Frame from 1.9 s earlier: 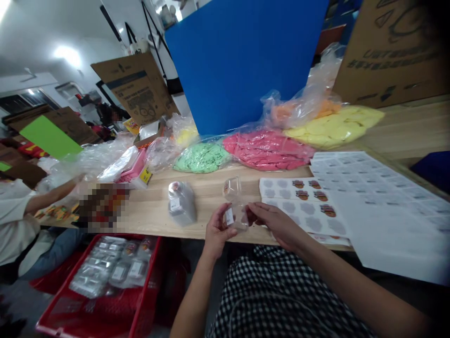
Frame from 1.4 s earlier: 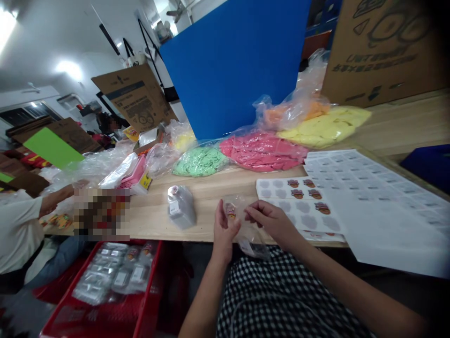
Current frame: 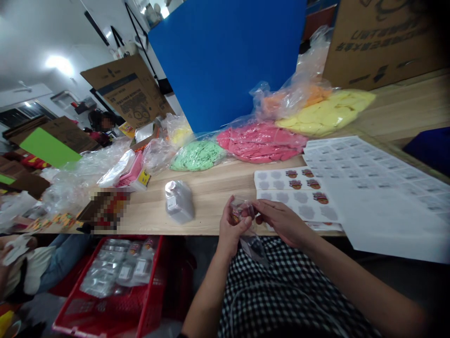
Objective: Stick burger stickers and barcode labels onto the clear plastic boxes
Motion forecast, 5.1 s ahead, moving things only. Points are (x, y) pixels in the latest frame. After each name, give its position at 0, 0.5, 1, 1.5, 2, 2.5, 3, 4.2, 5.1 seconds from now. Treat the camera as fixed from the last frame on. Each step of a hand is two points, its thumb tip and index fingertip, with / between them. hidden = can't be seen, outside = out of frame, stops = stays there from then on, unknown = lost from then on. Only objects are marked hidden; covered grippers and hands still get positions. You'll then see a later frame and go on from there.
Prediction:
left hand: (251, 219)/(233, 197) (252, 219)/(235, 197) (251, 222)/(230, 198) (251, 224)/(233, 199) (254, 226)/(236, 199) (251, 233)/(233, 201) (257, 246)/(240, 205) (254, 238)/(236, 203) (245, 214)/(234, 201)
right hand: (252, 201)/(247, 214) (252, 201)/(248, 214) (249, 209)/(247, 217) (252, 206)/(246, 217) (256, 207)/(252, 217) (257, 215)/(249, 223) (259, 219)/(251, 228) (261, 218)/(251, 225) (249, 218)/(245, 224)

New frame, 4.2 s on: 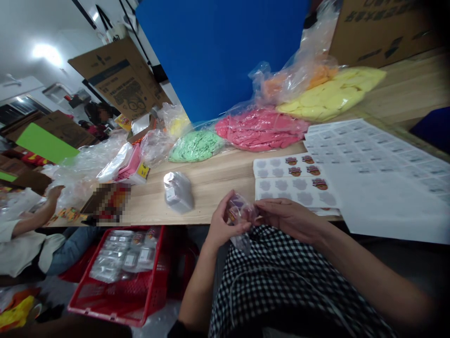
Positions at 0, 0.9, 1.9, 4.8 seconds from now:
left hand: (250, 225)/(233, 192) (242, 202)/(232, 190) (247, 206)/(227, 190) (244, 230)/(217, 201)
right hand: (257, 205)/(247, 213) (246, 206)/(243, 212) (249, 208)/(244, 215) (248, 202)/(248, 210)

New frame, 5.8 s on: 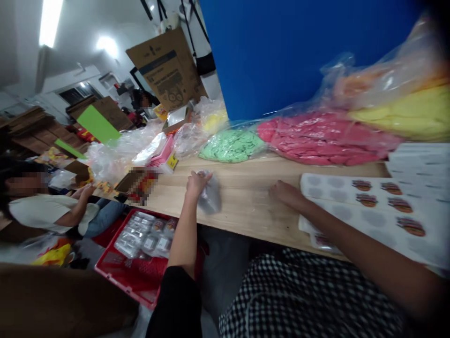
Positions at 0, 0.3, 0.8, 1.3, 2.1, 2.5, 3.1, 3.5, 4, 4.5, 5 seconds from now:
burger sticker: (362, 185) (362, 185) (362, 185) (366, 182) (271, 194) (269, 196) (269, 197) (268, 184) stops
barcode label sheet: (430, 192) (430, 192) (430, 192) (430, 192) (430, 192) (430, 192) (430, 192) (430, 192) outside outside outside
left hand: (212, 175)/(198, 175) (219, 170)/(205, 157) (279, 241)/(283, 222) (284, 242)/(287, 223) (284, 246)/(287, 226) (285, 246)/(288, 225) (284, 244)/(288, 225) (283, 235)/(285, 216) (447, 193)/(429, 184) outside (431, 205)/(434, 205)
right hand: (273, 189)/(273, 193) (304, 182)/(299, 184) (373, 188)/(367, 193) (370, 190)/(372, 196) (270, 188)/(273, 190) (269, 191)/(271, 192) (268, 194)/(268, 191) (362, 191)/(350, 185) outside outside (434, 198)/(420, 199)

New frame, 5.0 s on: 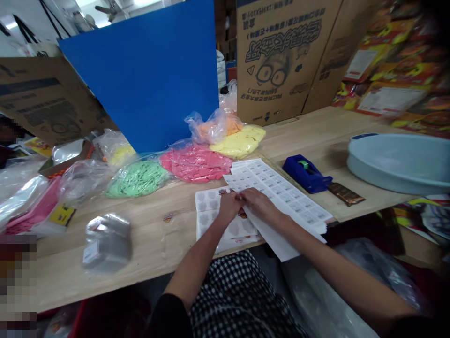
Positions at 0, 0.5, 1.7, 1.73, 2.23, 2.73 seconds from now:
burger sticker: (169, 217) (169, 217) (169, 226) stops
white barcode label: (238, 195) (258, 187) (173, 247) stops
left hand: (244, 203)/(245, 203) (232, 202)/(232, 192) (178, 263)/(164, 235) stops
right hand: (243, 199)/(241, 201) (251, 185)/(248, 185) (173, 242)/(178, 243) (174, 242)/(178, 243) (175, 244)/(179, 245) (175, 238)/(178, 239)

